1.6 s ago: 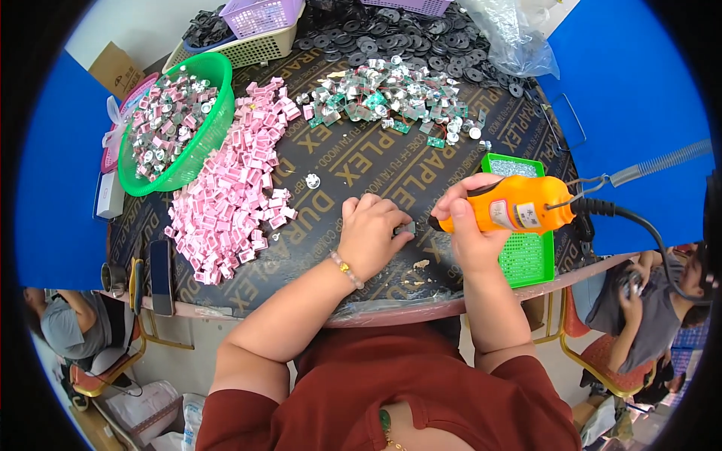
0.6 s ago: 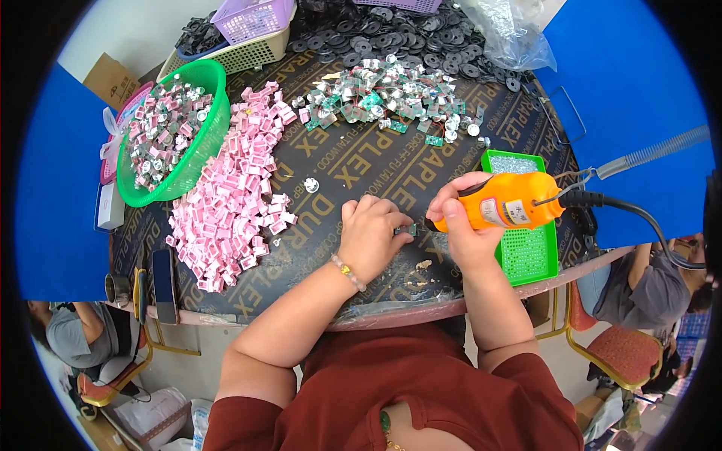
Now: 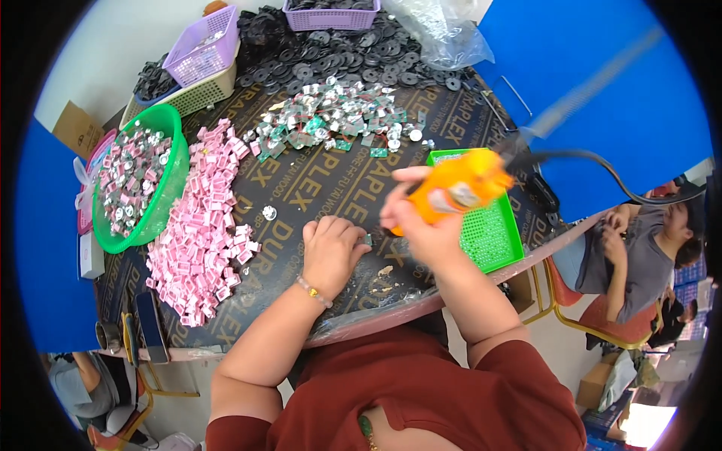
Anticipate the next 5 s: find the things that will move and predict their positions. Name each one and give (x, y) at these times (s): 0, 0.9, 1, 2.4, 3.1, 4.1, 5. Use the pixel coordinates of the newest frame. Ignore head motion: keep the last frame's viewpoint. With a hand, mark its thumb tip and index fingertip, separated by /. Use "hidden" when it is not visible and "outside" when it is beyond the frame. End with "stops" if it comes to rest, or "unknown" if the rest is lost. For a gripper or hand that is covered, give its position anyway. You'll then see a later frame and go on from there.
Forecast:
orange electric screwdriver: (453, 188) (529, 154) (529, 154) (468, 213) (454, 206) (435, 202) (492, 223)
left hand: (366, 249)/(363, 236) (366, 251)/(365, 233) (367, 251)/(365, 233) (371, 246)/(371, 234) (371, 250)/(368, 230) (369, 249)/(364, 244) (256, 152)/(255, 136)
right hand: (398, 200)/(406, 175) (496, 149)/(503, 145) (497, 149)/(504, 145) (409, 218)/(421, 194) (401, 216)/(410, 193) (386, 215)/(394, 193) (474, 240)/(472, 192)

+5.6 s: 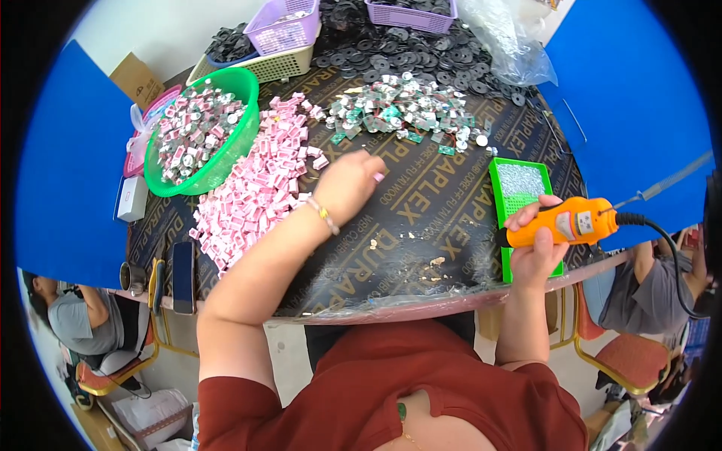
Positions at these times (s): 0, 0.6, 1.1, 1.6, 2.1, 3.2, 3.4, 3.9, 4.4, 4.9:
orange electric screwdriver: (564, 223) (580, 229) (597, 202) (585, 182) (595, 190) (519, 211) (518, 210) (515, 212) (503, 203) (587, 183)
pink plastic housing: (379, 177) (405, 212) (426, 242) (426, 242) (426, 242) hidden hidden hidden hidden hidden
small circuit board with LED: hidden hidden hidden (427, 172) (414, 213) (428, 242) (428, 241) (428, 242) (432, 240) (426, 241)
left hand: (374, 179)/(376, 174) (421, 233)/(422, 227) (446, 161)/(451, 153) (427, 172)/(428, 161) (407, 221)/(413, 206) (421, 249)/(428, 239) (421, 248)/(427, 239) (421, 249)/(428, 238) (425, 248)/(429, 233) (425, 249)/(428, 232)
right hand: (542, 230)/(544, 196) (555, 231)/(563, 204) (573, 198)/(583, 181) (564, 177)/(570, 168) (576, 185)/(582, 174) (476, 221)/(486, 188) (476, 220)/(485, 187) (477, 222)/(480, 190) (465, 218)/(462, 192) (568, 174)/(570, 170)

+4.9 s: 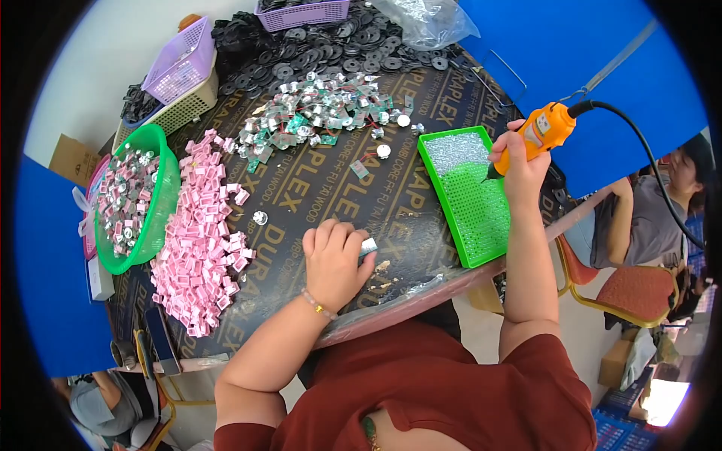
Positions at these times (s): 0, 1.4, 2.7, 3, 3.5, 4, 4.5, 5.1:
orange electric screwdriver: (535, 136) (433, 207) (422, 217) (414, 217) (524, 222) (533, 222) (558, 204) (539, 144)
pink plastic housing: (233, 188) (233, 188) (233, 188) (233, 188) (233, 188) (297, 200) (372, 216) (372, 218)
left hand: (369, 255)/(365, 239) (368, 253)/(365, 239) (369, 252)/(363, 241) (373, 247)/(366, 242) (190, 192)/(178, 182) (249, 195)/(248, 191) (363, 208)/(367, 200) (337, 172)/(342, 159)
right hand: (508, 132)/(511, 127) (385, 238)/(379, 199) (379, 244)/(378, 208) (371, 243)/(375, 210) (529, 254)/(492, 185) (532, 243)/(509, 194) (551, 219)/(533, 173) (515, 140)/(515, 131)

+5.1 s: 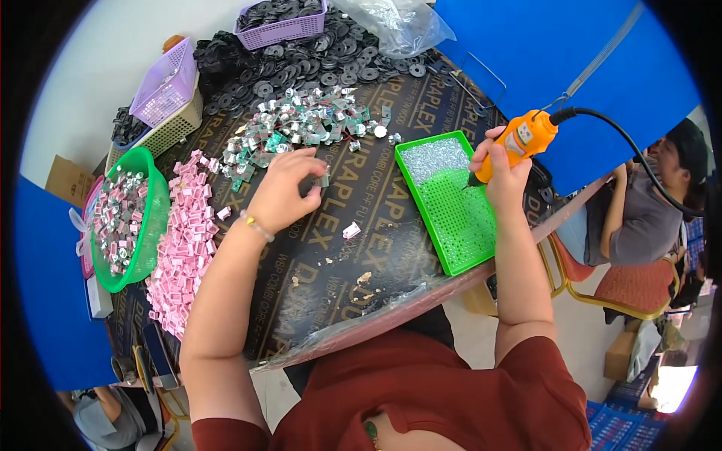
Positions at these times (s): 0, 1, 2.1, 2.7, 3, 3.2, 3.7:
orange electric screwdriver: (516, 144) (529, 176) (413, 209) (422, 227) (435, 220) (431, 210) (407, 209)
small circuit board with LED: (322, 180) (350, 240) (350, 257) (346, 258) (338, 263) (336, 262) (350, 257)
left hand: (314, 189)/(318, 175) (352, 245)/(348, 235) (355, 263)/(350, 255) (356, 259)/(350, 251) (357, 261)/(352, 257) stops
right hand: (490, 143)/(490, 134) (515, 180)/(503, 147) (378, 237)/(370, 195) (393, 256)/(379, 206) (422, 253)/(390, 200) (429, 241)/(391, 190) (363, 240)/(361, 197)

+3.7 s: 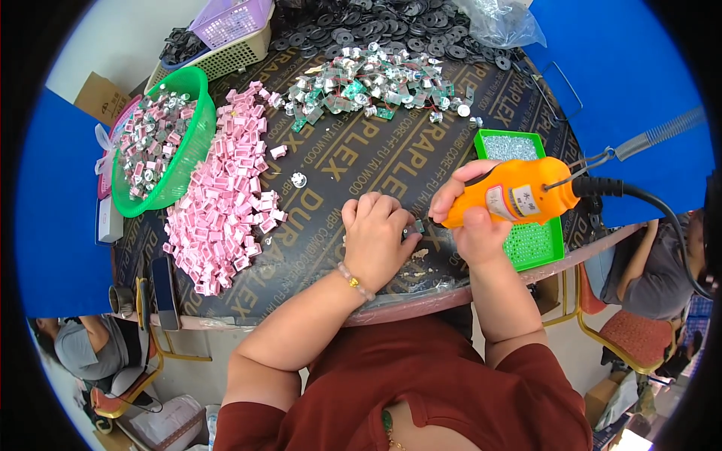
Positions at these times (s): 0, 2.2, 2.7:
orange electric screwdriver: (508, 195) (539, 221) (500, 212)
right hand: (458, 214)/(460, 169) (514, 243)/(491, 186) (452, 233)/(454, 191)

